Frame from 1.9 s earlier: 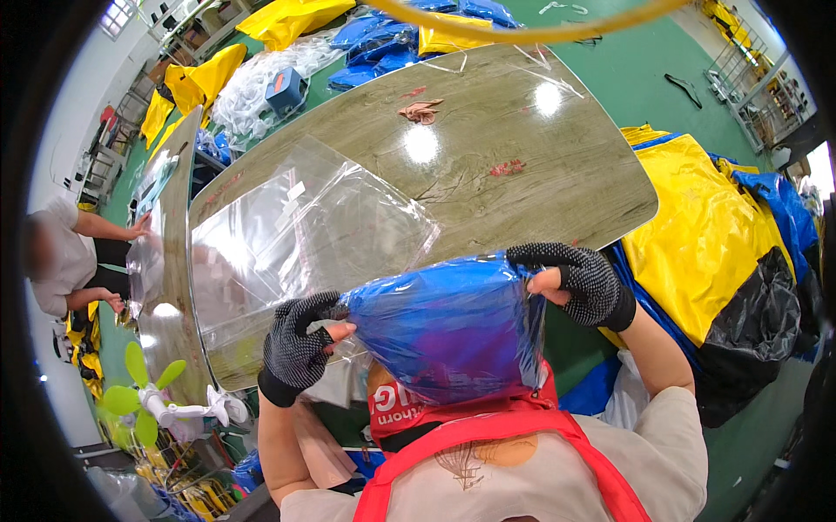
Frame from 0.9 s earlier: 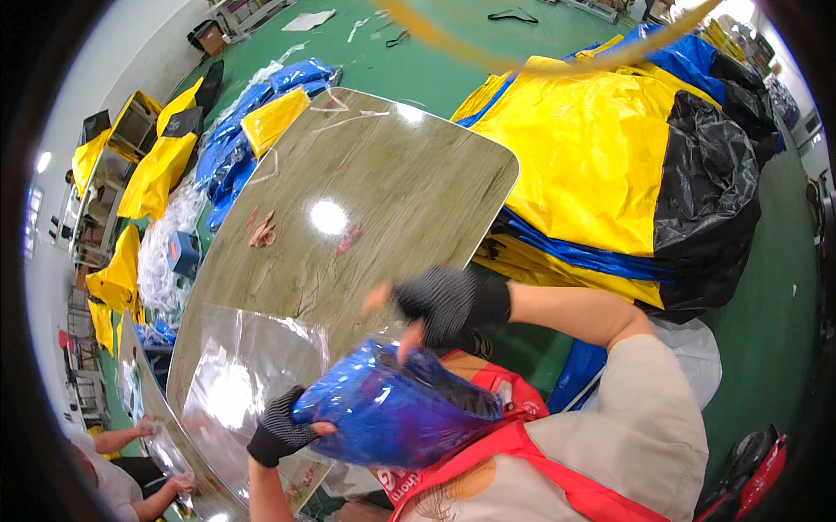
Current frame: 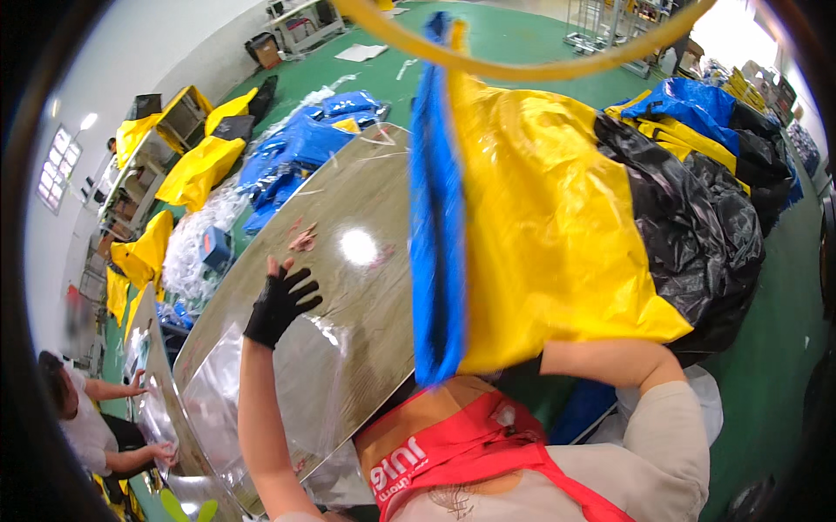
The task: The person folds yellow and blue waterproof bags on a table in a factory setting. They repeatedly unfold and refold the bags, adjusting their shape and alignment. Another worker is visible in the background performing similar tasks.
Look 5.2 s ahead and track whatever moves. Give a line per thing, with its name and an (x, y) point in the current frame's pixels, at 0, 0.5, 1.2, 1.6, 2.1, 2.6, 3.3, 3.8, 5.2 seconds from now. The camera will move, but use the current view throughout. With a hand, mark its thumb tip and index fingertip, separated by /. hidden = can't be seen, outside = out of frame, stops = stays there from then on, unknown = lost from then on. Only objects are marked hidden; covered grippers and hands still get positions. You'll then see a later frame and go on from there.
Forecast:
yellow and black waterproof bag: (575, 222) (450, 273) (405, 314) (329, 361) (301, 338) (321, 343) (304, 390) (314, 378) (342, 365)
blue and black waterproof bag: (438, 222) (290, 252) (355, 273) (409, 289) stops
left hand: (269, 259)/(296, 262) (327, 308)/(307, 306) (265, 317)/(258, 301) (174, 441)/(165, 437) (281, 392)/(253, 370) (289, 326)/(270, 307) (237, 499)/(226, 488) (275, 418)/(250, 401) (436, 316)/(432, 294)
right hand: (457, 379)/(444, 353) (412, 401)/(394, 362) (437, 329)/(433, 288) (399, 286)/(386, 254) (351, 146)/(346, 92) (461, 281)/(439, 277) (467, 279)/(448, 286) (463, 299)/(445, 287) (429, 295)/(434, 284)

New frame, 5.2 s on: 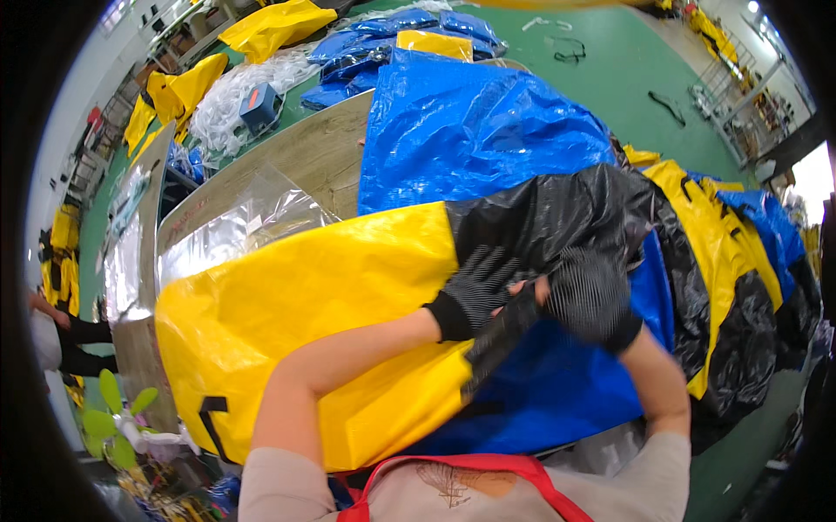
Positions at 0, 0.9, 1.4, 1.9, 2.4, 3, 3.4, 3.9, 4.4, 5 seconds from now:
yellow and black waterproof bag: (385, 307) (328, 317) (359, 320) (370, 305) (299, 330) (274, 346) (295, 329) (300, 324) (366, 300) (366, 316)
left hand: (510, 299)/(519, 274) (194, 413)/(184, 399) (203, 380)/(201, 383) (468, 295)/(457, 243) (433, 312)/(417, 265) (309, 352)/(292, 312) (194, 356)/(177, 356) (211, 343)/(217, 302) (427, 264)/(424, 243) (391, 222)/(389, 205)
right hand: (539, 288)/(544, 276) (530, 194)/(538, 189) (528, 208)/(546, 199) (541, 193)/(563, 173) (380, 362)/(359, 347) (338, 382)/(316, 339) (281, 347)/(272, 311) (282, 322)/(271, 292) (346, 406)/(335, 370) (425, 343)/(415, 320)

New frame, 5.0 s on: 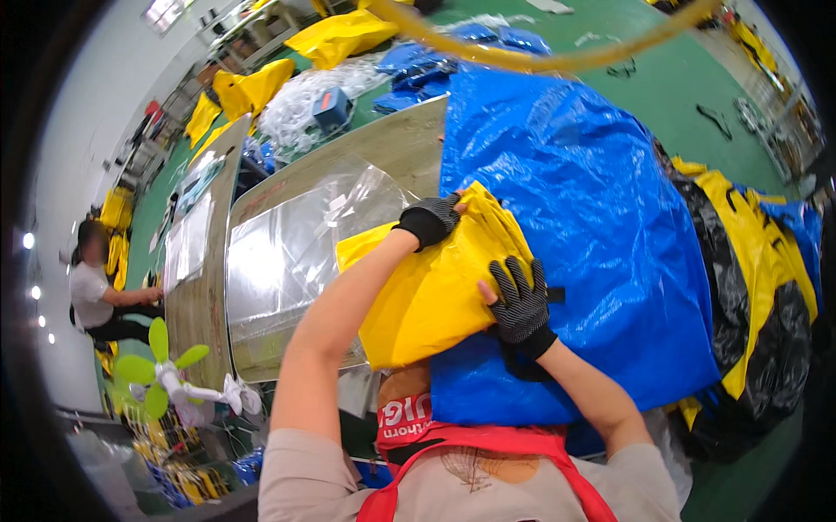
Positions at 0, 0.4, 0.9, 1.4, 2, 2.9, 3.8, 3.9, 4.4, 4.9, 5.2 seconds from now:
yellow and black waterproof bag: (434, 284) (507, 272) (529, 314) (518, 320) (550, 317) (502, 336) (529, 321) (519, 321) (499, 332) stops
clear plastic packaging bag: (346, 215) (346, 215) (346, 215) (346, 215) (361, 266) (350, 266) (368, 254) (361, 248) (342, 268) stops
left hand: (459, 205)/(458, 193) (377, 195)/(401, 167) (499, 349)/(492, 319) (543, 283)/(546, 240) (401, 282)/(407, 264) (383, 277)/(390, 265) (411, 212)/(403, 187) (393, 295)/(397, 273) (388, 288)/(391, 270) (388, 289)/(396, 273) (384, 282)/(390, 267)
right hand: (486, 310)/(480, 283) (571, 315)/(565, 288) (556, 369)/(561, 343) (568, 357)/(569, 334) (594, 362)/(595, 336) (558, 362)/(556, 339) (578, 358)/(575, 339) (571, 360)/(568, 339) (555, 362)/(551, 338) stops

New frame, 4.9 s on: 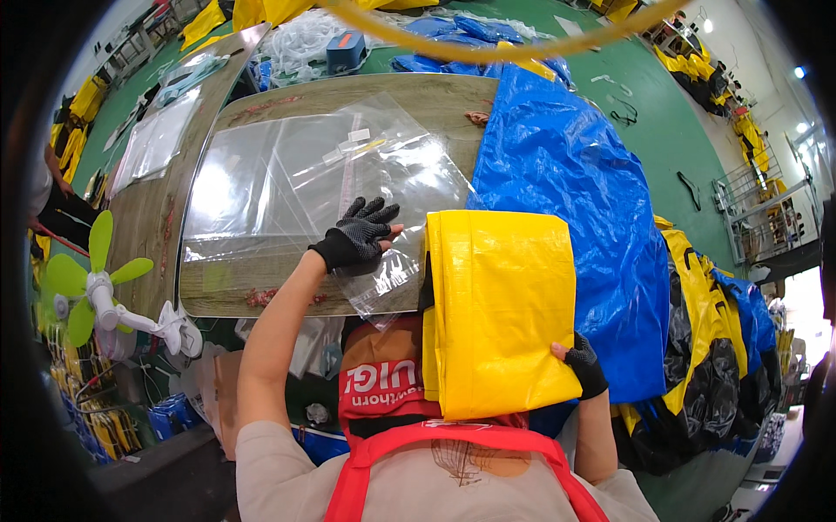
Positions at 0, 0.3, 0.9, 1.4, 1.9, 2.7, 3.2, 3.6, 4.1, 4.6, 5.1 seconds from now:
yellow and black waterproof bag: (499, 313) (497, 312) (397, 319) (395, 317) (385, 323) (378, 334) (415, 343) (418, 334) (417, 337) (407, 343) (423, 336)
clear plastic packaging bag: (376, 209) (374, 207) (373, 178) (388, 169) (380, 189) (370, 213) (388, 243) (395, 236) (391, 254) (393, 296) (413, 301)
left hand: (387, 241)/(399, 226) (388, 232)/(397, 218) (364, 261)/(367, 229) (362, 262)/(361, 228) (313, 248)/(319, 240) (314, 305)/(325, 290) (364, 350)/(364, 330) (342, 294)/(346, 288) (318, 324)/(321, 315) (357, 366)/(361, 339) (354, 331)/(361, 312)
right hand: (554, 348)/(549, 326) (553, 348)/(546, 326) (468, 268)/(468, 266) (444, 221)/(449, 233) (456, 261)/(451, 261) (427, 306)/(418, 293) (466, 331)/(456, 325) (471, 266)/(468, 264) (484, 316)/(487, 298) (470, 351)/(459, 324) (473, 292)/(457, 289)

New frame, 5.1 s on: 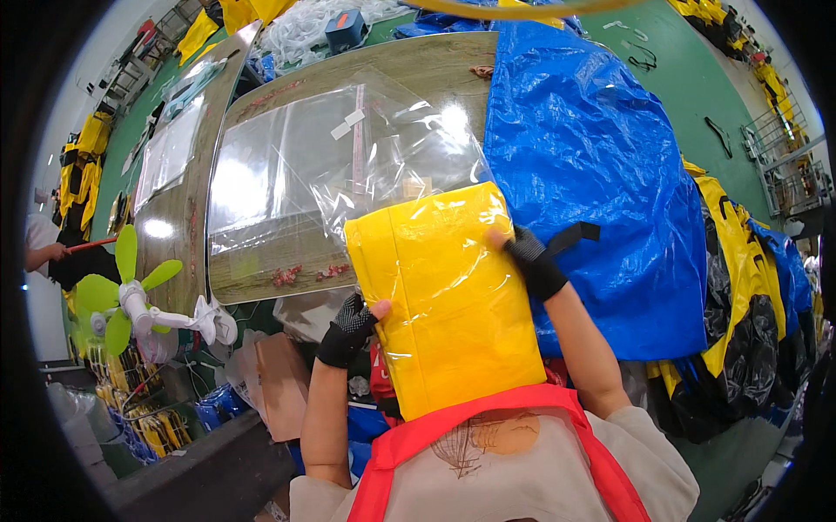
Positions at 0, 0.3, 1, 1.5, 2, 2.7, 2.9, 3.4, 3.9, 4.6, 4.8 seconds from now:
yellow and black waterproof bag: (444, 298) (435, 301) (436, 200) (429, 186) (530, 44) (547, 96) (539, 117) (499, 109) (507, 234) (505, 238) (511, 223)
clear plastic packaging bag: (425, 261) (424, 259) (416, 182) (412, 198) (517, 40) (537, 118) (534, 130) (501, 87) (507, 210) (504, 215) (510, 203)
left hand: (374, 299)/(382, 280) (374, 287)/(379, 269) (441, 308)/(426, 282) (572, 277)/(585, 205) (546, 231)/(533, 201) (503, 139)/(445, 50) (421, 89)/(448, 67) outside (397, 72)/(419, 103) (439, 129)/(447, 130) (428, 119)/(443, 126)
right hand: (490, 247)/(476, 246) (496, 272)/(482, 261) (530, 275)/(549, 211) (557, 228)/(553, 193) (638, 151)/(628, 132) (673, 124)/(647, 96) (642, 112)/(632, 96) (717, 74)/(697, 57) (606, 103)/(594, 115) (448, 124)/(451, 123) (646, 48)/(636, 45)

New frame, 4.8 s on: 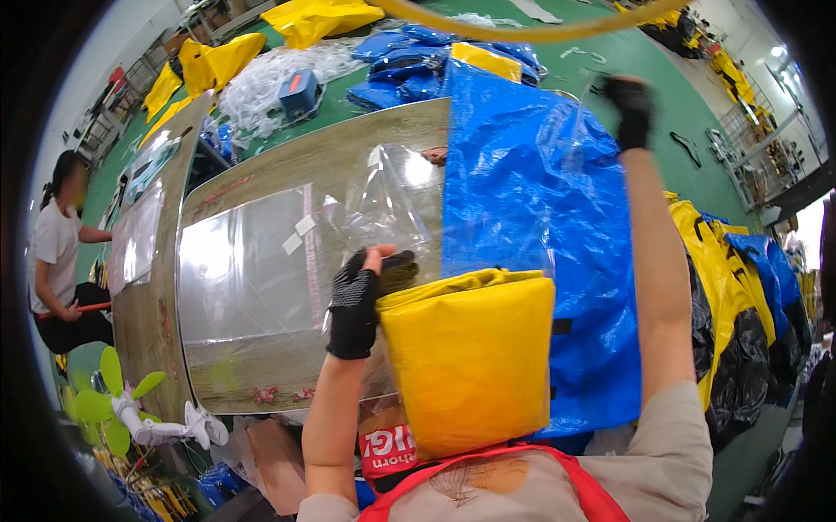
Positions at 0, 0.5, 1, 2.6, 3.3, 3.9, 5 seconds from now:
yellow and black waterproof bag: (470, 359) (484, 360) (523, 365) hidden (553, 55) hidden hidden
blue and black waterproof bag: (549, 235) (549, 235) (549, 235) (551, 265) (532, 287) (419, 246) (407, 269)
clear plastic packaging bag: (468, 337) (481, 340) (523, 365) hidden (553, 55) hidden hidden
clear plastic packaging bag: (389, 209) (389, 209) (389, 209) (393, 252) (397, 367) hidden hidden
left hand: (370, 255)/(389, 252) (338, 276)/(348, 266) (355, 370)/(371, 360) (409, 302)/(393, 310) (525, 260)/(492, 237) (63, 325)/(61, 312) (433, 289)/(423, 238)
right hand: (609, 99)/(599, 96) (590, 228)/(559, 228) (616, 308)/(595, 310) (467, 328)/(484, 278) (652, 302)/(683, 271) (634, 243)/(666, 200) (466, 88)/(477, 55)

